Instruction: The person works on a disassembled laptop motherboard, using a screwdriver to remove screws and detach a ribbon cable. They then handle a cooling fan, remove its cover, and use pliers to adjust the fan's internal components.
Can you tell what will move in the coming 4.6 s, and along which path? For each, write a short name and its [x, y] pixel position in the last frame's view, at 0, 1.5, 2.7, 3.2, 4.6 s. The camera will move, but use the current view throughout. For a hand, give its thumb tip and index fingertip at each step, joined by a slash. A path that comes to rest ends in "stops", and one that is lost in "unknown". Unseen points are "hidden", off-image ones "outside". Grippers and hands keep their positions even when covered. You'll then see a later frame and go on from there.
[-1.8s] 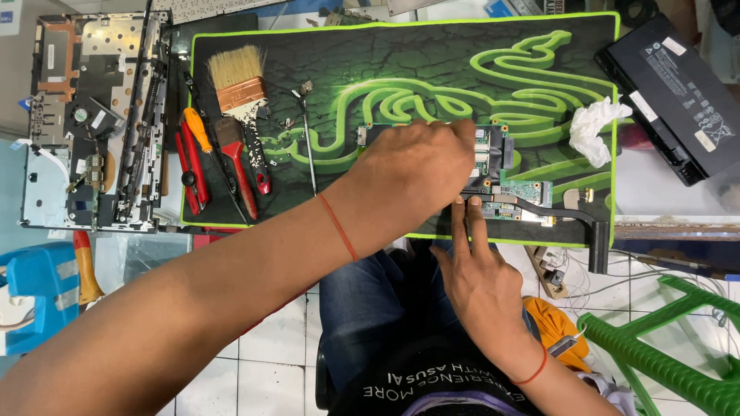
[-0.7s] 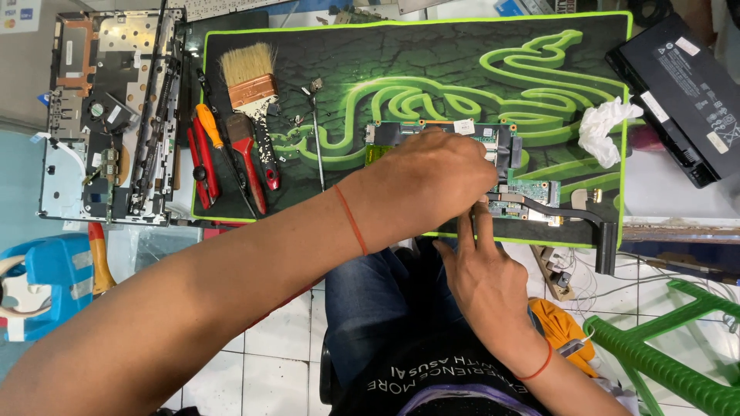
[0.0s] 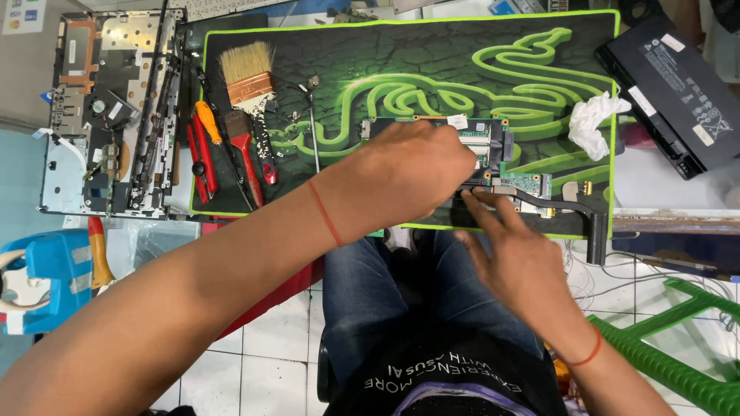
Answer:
lime-green precision screwdriver: hidden hidden [298, 275] [357, 221] hidden
left hand: [434, 180]/[430, 185] [482, 194]/[475, 206] [294, 286]/[294, 273] [348, 236]/[345, 218] [379, 184]/[386, 189]
right hand: [457, 237]/[465, 202] [438, 204]/[431, 193] [342, 134]/[341, 129] [428, 203]/[424, 186] [445, 154]/[404, 169]

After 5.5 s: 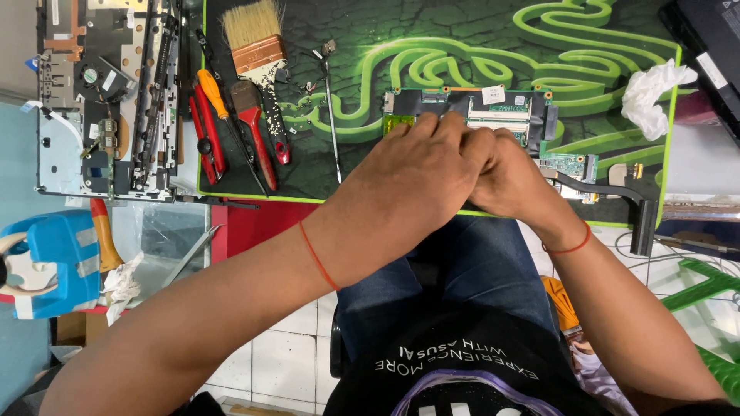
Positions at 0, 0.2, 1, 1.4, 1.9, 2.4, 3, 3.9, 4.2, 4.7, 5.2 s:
lime-green precision screwdriver: hidden hidden hidden hidden hidden hidden [294, 220] [388, 249] [377, 243] [337, 74] [398, 50]
green laptop motherboard with heat pipe: [486, 148] [486, 148] [486, 148] [486, 148] [486, 148] [486, 148] [486, 148] [474, 153] [481, 154] [493, 129] [472, 159]
left hand: [451, 158]/[464, 155] [456, 178]/[466, 173] [428, 162]/[442, 160] [439, 174]/[475, 166] [438, 170]/[475, 169] [422, 168]/[431, 184] [299, 249]/[275, 208] [391, 236]/[387, 218] [379, 226]/[382, 214] [366, 51]/[362, 17] [407, 57]/[412, 61]
right hand: [464, 174]/[482, 180] [449, 178]/[476, 187] [444, 173]/[460, 190] [442, 165]/[485, 178] [444, 162]/[489, 178] [435, 170]/[464, 191] [604, 245]/[611, 218] [616, 242]/[640, 221] [628, 240]/[660, 226] outside [666, 98]/[667, 134]

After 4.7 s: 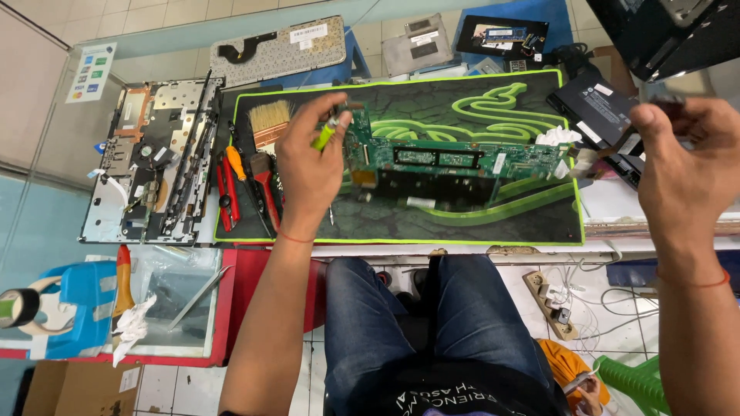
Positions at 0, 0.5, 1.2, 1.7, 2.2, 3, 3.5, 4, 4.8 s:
lime-green precision screwdriver: [328, 132] [373, 127] [310, 184] [291, 276] [317, 290] [332, 302] [332, 309] [239, 299] [294, 311]
green laptop motherboard with heat pipe: [439, 169] [436, 202] [429, 200] stops
crumpled white tissue: [557, 139] [557, 139] [556, 154] [582, 103] [555, 108] stops
left hand: [347, 117]/[344, 98] [379, 130]/[384, 134] [326, 179]/[331, 184] [307, 268]/[313, 267] [332, 284]/[338, 281] [347, 295]/[353, 294] [344, 302]/[350, 308] [251, 285]/[256, 293] [306, 302]/[312, 299]
right hand: [641, 101]/[667, 113] [564, 150]/[572, 174] [555, 149]/[583, 151] [594, 96]/[600, 102] [599, 182]/[603, 184] [566, 238]/[580, 236] [587, 229]/[593, 227] [538, 250]/[516, 222] [437, 256]/[425, 163]

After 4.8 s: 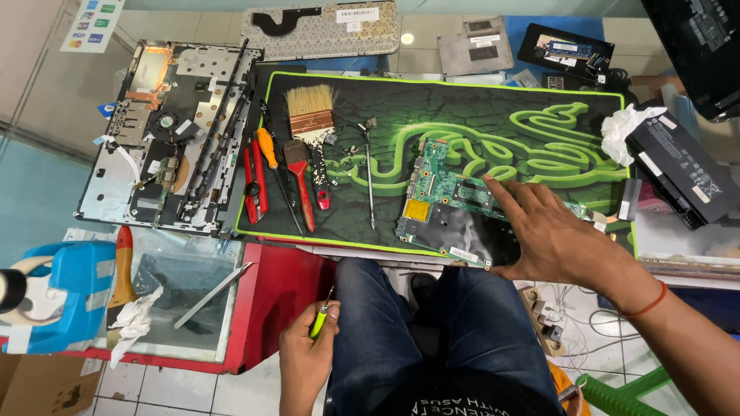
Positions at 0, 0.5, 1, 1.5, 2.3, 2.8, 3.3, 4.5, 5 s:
lime-green precision screwdriver: [320, 319] [323, 316] [316, 310] [217, 270] [160, 104] [375, 162] [445, 219] [422, 211] [437, 220]
green laptop motherboard with heat pipe: [480, 210] [489, 96] [480, 39] [478, 46] [476, 54] [476, 54] [476, 54] hidden hidden
small laptop cooling fan: [172, 126] [172, 126] [172, 126] [172, 126] [182, 108] [403, 186] [483, 241] [478, 211] [479, 217]
left hand: [335, 310]/[339, 306] [336, 307]/[340, 305] [328, 300]/[332, 300] [226, 271]/[235, 247] [191, 128]/[146, 93] [416, 176]/[393, 147] [464, 221]/[458, 202] [441, 215]/[450, 202] [450, 224]/[444, 199]
right hand: [486, 275]/[487, 176] [513, 170]/[497, 62] [507, 93]/[478, 13] [503, 90]/[475, 17] [497, 167]/[491, 86] [476, 230]/[453, 184] [503, 246]/[473, 227] [492, 227]/[490, 205] [521, 226]/[487, 212]

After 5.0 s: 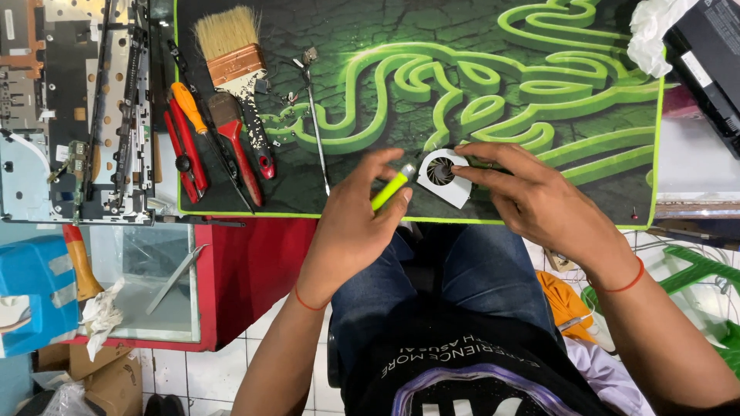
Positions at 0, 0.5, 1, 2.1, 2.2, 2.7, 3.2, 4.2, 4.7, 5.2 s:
lime-green precision screwdriver: [393, 186] [384, 165] hidden hidden hidden hidden hidden hidden hidden hidden
small laptop cooling fan: [445, 177] [440, 175] [438, 176] [441, 178] [441, 179] [453, 183] hidden hidden [452, 197] [449, 191]
left hand: [407, 191]/[402, 156] [371, 173]/[374, 166] [375, 174]/[389, 176] [391, 172]/[406, 171] [388, 171]/[405, 172] [413, 169]/[427, 170] [404, 182]/[415, 199] [414, 162]/[446, 142] [418, 146]/[426, 156] [407, 148]/[421, 154]
right hand: [499, 182]/[454, 171] [432, 200]/[431, 147] [434, 195]/[416, 169] [440, 199]/[425, 178] [441, 199]/[425, 180] [455, 193]/[447, 195] [454, 195]/[440, 182] [460, 188]/[466, 187] [462, 177]/[467, 181] [442, 175]/[460, 181]

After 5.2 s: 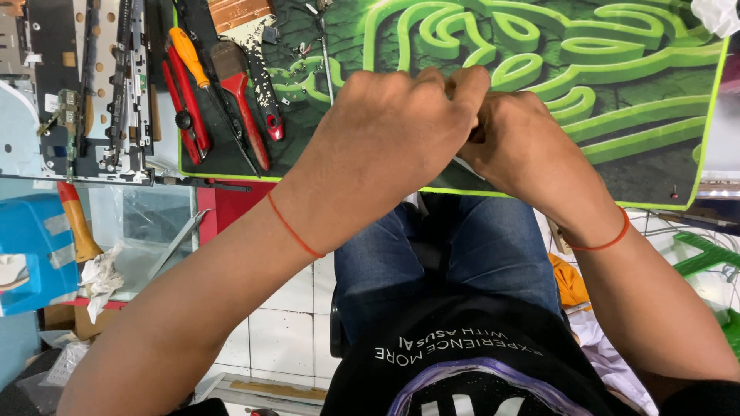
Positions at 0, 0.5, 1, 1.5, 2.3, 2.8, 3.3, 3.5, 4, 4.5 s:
lime-green precision screwdriver: hidden hidden [412, 125] [295, 180] [374, 184] hidden hidden hidden hidden hidden
small laptop cooling fan: [469, 155] [463, 152] [456, 148] [460, 148] [464, 143] [473, 143] [472, 141] [474, 141] [474, 140] [455, 134]
left hand: [432, 99]/[450, 104] [419, 94]/[439, 102] [421, 99]/[397, 89] [288, 182]/[279, 183] [365, 195]/[363, 182] [484, 157]/[470, 151] [456, 158]/[479, 147] [459, 163]/[483, 143] [461, 163]/[500, 130] [498, 159]/[498, 182]
right hand: [463, 137]/[482, 144] [458, 138]/[482, 144] [452, 141]/[443, 143] [422, 97]/[420, 102] [458, 134]/[446, 125] [492, 146]/[477, 162] [481, 152]/[473, 165] [481, 152]/[469, 164] [482, 151]/[477, 169] [529, 151]/[501, 167]

